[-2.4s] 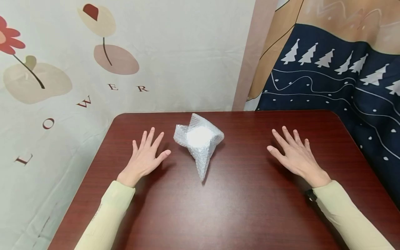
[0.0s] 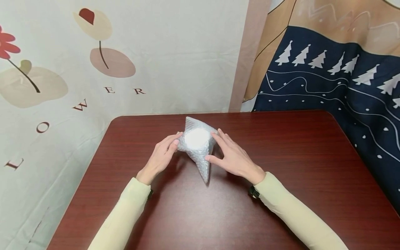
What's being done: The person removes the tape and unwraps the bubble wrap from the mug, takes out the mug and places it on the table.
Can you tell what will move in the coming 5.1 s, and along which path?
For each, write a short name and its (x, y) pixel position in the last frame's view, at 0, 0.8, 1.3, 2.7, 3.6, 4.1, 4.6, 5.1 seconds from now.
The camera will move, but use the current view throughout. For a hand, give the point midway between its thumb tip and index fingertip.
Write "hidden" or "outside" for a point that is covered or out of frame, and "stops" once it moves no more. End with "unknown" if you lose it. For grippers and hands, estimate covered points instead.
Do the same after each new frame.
left hand: (174, 137) (180, 149) (186, 148) (192, 144) stops
right hand: (203, 145) (204, 143) (204, 142) (204, 151) (202, 153) (203, 154) stops

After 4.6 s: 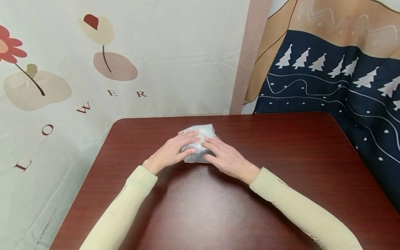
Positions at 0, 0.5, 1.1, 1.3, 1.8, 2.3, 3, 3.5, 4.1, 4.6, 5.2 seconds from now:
left hand: (192, 146) (192, 148) (193, 150) (193, 151) (193, 151) (193, 151) (194, 151) (194, 151) (195, 151) (192, 147) (188, 153)
right hand: (203, 156) (202, 158) (202, 156) (201, 154) (201, 153) (202, 149) (209, 143) (206, 147) (206, 145) (206, 142) (206, 141)

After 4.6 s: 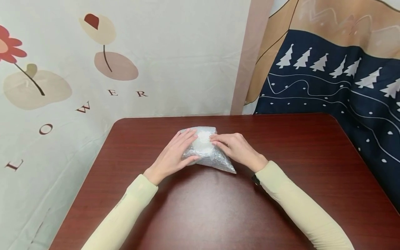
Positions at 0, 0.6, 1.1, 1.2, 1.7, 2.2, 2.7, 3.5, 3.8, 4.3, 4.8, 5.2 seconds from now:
clear bubble wrap sheet: (205, 149) (204, 149) (205, 149) (205, 149) (205, 147) (205, 146) (205, 141) stops
clear tape strip: hidden hidden hidden hidden (208, 118) (205, 113) (200, 88) stops
left hand: (192, 148) (187, 153) (189, 155) (189, 155) (189, 155) (189, 154) (189, 154) (189, 154) (189, 154) (190, 153) (191, 146) (191, 143)
right hand: (206, 142) (206, 141) (207, 138) (207, 136) (207, 124) (207, 117) (210, 118) (207, 139) stops

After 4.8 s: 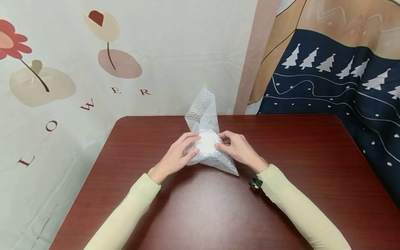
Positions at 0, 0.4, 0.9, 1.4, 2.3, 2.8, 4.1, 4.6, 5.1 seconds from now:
clear bubble wrap sheet: (208, 140) (208, 140) (208, 140) (207, 141) (206, 143) (206, 144) (207, 153) (208, 159) (208, 161)
right hand: (211, 142) (211, 142) (212, 139) (215, 141) (219, 157) (221, 166) (210, 202) (208, 152) (203, 151)

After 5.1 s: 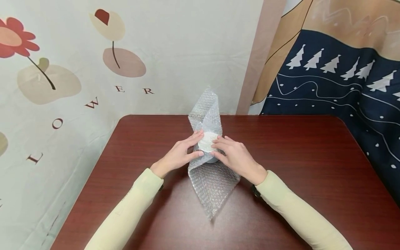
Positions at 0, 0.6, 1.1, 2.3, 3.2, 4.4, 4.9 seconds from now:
clear bubble wrap sheet: (211, 160) (211, 160) (211, 160) (214, 158) (217, 156) (219, 155) (219, 155)
right hand: (206, 150) (209, 147) (213, 143) (228, 136) (247, 138) (254, 136) (253, 134)

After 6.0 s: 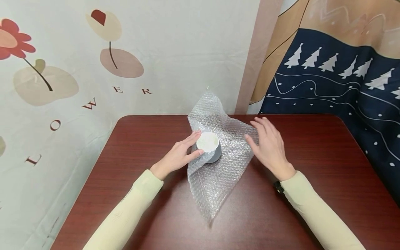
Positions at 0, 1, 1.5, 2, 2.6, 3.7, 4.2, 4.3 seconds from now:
right hand: (243, 129) (211, 145) (209, 139) stops

